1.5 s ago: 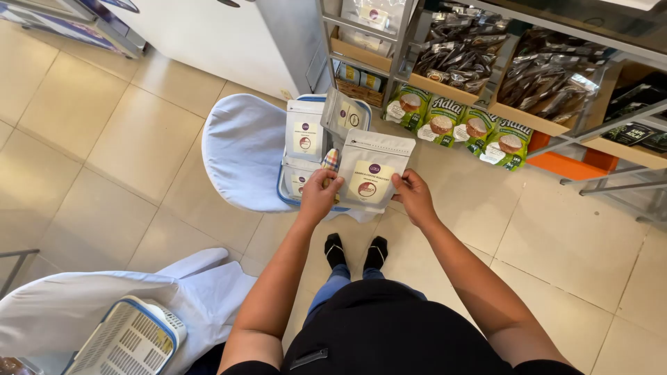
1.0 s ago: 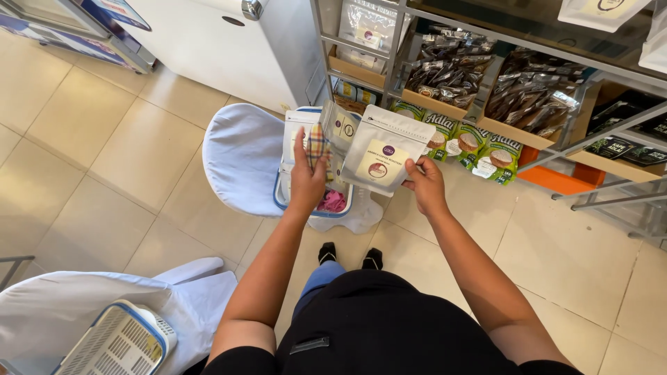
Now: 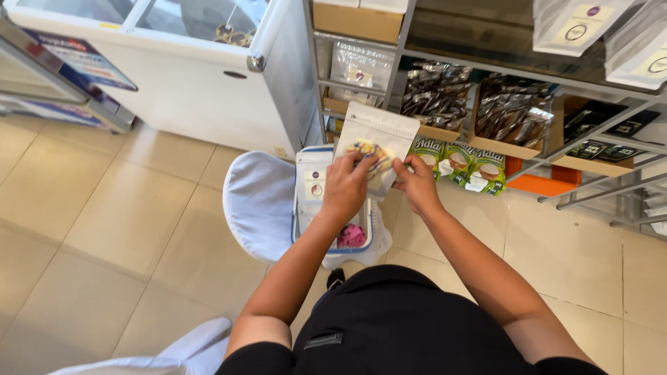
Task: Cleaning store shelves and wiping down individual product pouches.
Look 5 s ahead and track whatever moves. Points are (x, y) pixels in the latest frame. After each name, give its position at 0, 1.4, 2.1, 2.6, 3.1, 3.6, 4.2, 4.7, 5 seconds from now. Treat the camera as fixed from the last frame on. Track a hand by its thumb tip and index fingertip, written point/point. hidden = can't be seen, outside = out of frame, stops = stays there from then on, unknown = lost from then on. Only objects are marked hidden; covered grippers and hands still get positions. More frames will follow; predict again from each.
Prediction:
white coffee pouch with yellow label: (377, 147) (386, 140) (395, 124) (403, 127) (407, 128) (390, 149) (418, 150) (541, 152) (583, 171)
plaid cloth: (370, 154) (387, 146) (355, 147) (351, 124) (370, 145) (351, 185) (378, 184) (455, 171) (518, 213)
left hand: (367, 170)/(377, 158) (379, 167)/(393, 151) (354, 163)/(368, 154) (347, 143)/(360, 125) (355, 159)/(374, 151) (340, 160)/(341, 152) (362, 160)/(379, 149) (478, 186)/(457, 151) (547, 238)/(526, 195)
right hand: (395, 158)/(398, 166) (406, 150)/(408, 159) (416, 138)/(417, 148) (424, 141)/(425, 151) (426, 144)/(426, 153) (414, 151)/(414, 159) (447, 146)/(454, 133) (507, 193)/(523, 167) (565, 200)/(565, 184)

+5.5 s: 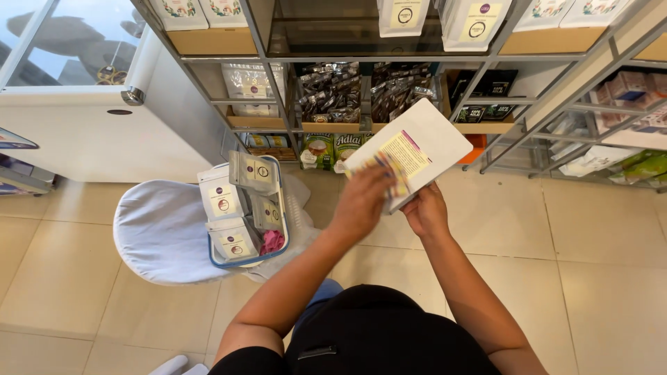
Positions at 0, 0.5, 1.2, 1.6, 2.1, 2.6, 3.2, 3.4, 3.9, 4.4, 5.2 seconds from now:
white coffee pouch with yellow label: (410, 154) (388, 145) (380, 109) (384, 106) (381, 113) (343, 146) (284, 201) (273, 214) (270, 184) (283, 164) (332, 147)
plaid cloth: (387, 174) (395, 137) (342, 74) (348, 92) (333, 142) (334, 178) (298, 251) (279, 265) (212, 236) (216, 198) (200, 181)
left hand: (386, 190)/(397, 181) (399, 162)/(413, 147) (332, 79)/(339, 66) (336, 108)/(347, 94) (325, 147)/(324, 135) (331, 166)/(324, 165) (278, 215)/(279, 209) (262, 226)/(265, 220) (203, 238)/(196, 230) (219, 217)/(212, 199) (194, 189)/(172, 167)
right hand: (417, 180)/(414, 167) (405, 169)/(398, 161) (392, 122)/(388, 116) (392, 118)/(388, 113) (393, 127)/(388, 119) (359, 160)/(353, 143) (289, 192)/(289, 180) (279, 205)/(282, 200) (286, 185)/(293, 183) (298, 173)/(306, 175) (347, 158)/(353, 161)

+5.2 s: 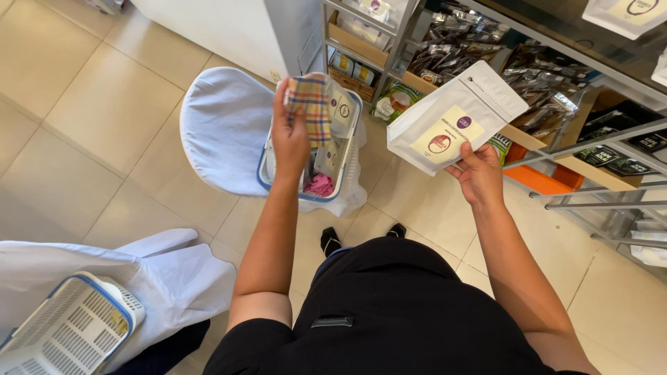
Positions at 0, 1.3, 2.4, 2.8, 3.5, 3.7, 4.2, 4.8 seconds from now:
white coffee pouch with yellow label: (455, 120) (532, 106) (581, 110) (550, 134) (425, 166) (367, 173) (280, 191) (275, 163)
plaid cloth: (311, 106) (482, 106) (594, 80) (567, 106) (394, 158) (324, 164) (237, 182) (239, 152)
left hand: (299, 112)/(288, 77) (433, 122)/(454, 101) (542, 113)/(540, 113) (522, 138)/(515, 136) (396, 180)/(388, 178) (337, 186)/(330, 184) (253, 198)/(252, 197) (253, 169)/(252, 171)
right hand: (468, 141)/(472, 147) (548, 127)/(551, 133) (591, 126)/(589, 137) (558, 148)/(554, 157) (442, 176)/(443, 185) (388, 183)/(390, 192) (302, 200)/(305, 203) (327, 184)/(334, 178)

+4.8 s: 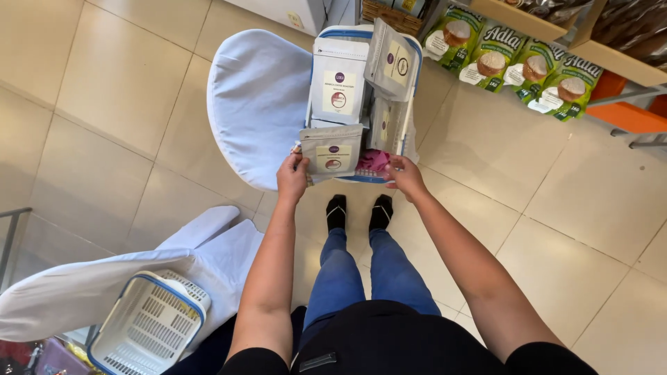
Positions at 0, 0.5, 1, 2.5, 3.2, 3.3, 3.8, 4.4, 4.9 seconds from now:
white coffee pouch with yellow label: (331, 151) (345, 148) (323, 146) stops
plaid cloth: (297, 150) (315, 144) (359, 170) hidden (366, 170) stops
pink cloth: (374, 161) (382, 152) (405, 162) (605, 121) (587, 105) (567, 117) (534, 181) (509, 185) (395, 151)
left hand: (307, 160)/(306, 162) (321, 151)/(322, 151) (348, 177)/(359, 169) (611, 89)/(576, 96) (568, 93)/(548, 84) (546, 104)/(537, 102) (566, 164)/(550, 156) (523, 180)/(494, 134) (386, 137)/(375, 131)
right hand: (387, 166)/(392, 157) (377, 155)/(386, 152) (411, 161)/(418, 156) (622, 127)/(635, 120) (634, 101)/(631, 93) (602, 121)/(605, 115) (530, 180)/(533, 126) (493, 183)/(492, 154) (420, 177)/(417, 168)

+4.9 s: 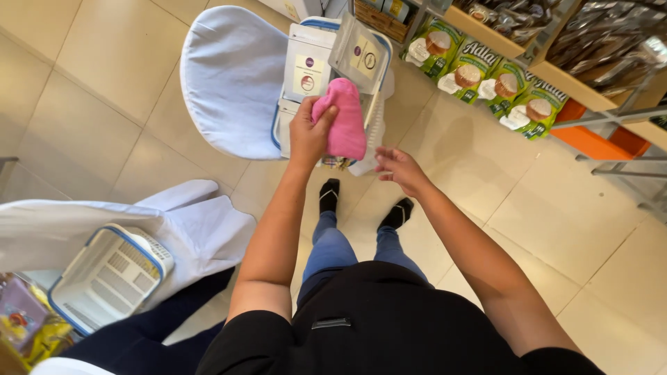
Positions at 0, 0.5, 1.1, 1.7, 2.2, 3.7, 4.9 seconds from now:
plaid cloth: (336, 161) (342, 161) (365, 155) (363, 156) (332, 150) hidden hidden
pink cloth: (342, 119) (317, 105) (320, 107) (310, 105) (310, 108) (323, 72) (323, 72)
cream cloth: hidden hidden hidden hidden hidden (533, 57) outside
left hand: (337, 107)/(329, 101) (315, 106)/(312, 92) (314, 110)/(311, 96) (303, 108)/(302, 94) (299, 110)/(297, 98) (525, 49)/(530, 46) outside
right hand: (377, 158)/(377, 150) (346, 161)/(351, 156) (339, 146)/(337, 147) (322, 137)/(324, 138) (340, 135)/(338, 133) (550, 76)/(536, 75) outside

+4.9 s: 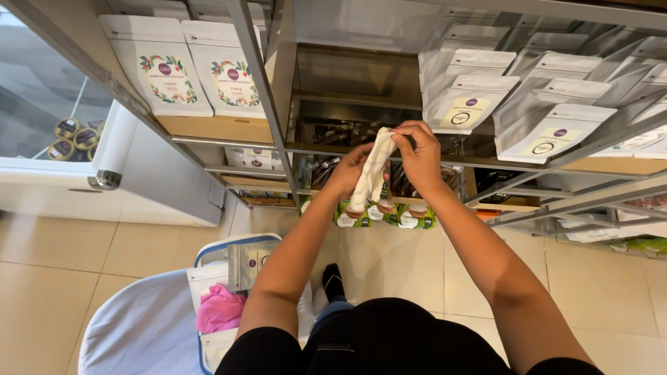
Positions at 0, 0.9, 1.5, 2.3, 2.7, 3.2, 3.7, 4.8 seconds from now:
cream cloth: (372, 169) (402, 162) (352, 132) (329, 120) (324, 103) (339, 78) (318, 71) (373, 81)
left hand: (377, 159)/(383, 148) (390, 147)/(393, 138) (334, 102)/(331, 96) (331, 130)/(321, 116) (323, 103)/(315, 91) (339, 75)/(334, 64) (318, 76)/(312, 64) (383, 92)/(384, 81)
right hand: (395, 133)/(392, 130) (399, 128)/(397, 128) (375, 105)/(373, 92) (333, 127)/(328, 115) (325, 104)/(323, 92) (341, 76)/(341, 64) (323, 80)/(322, 66) (385, 109)/(391, 87)

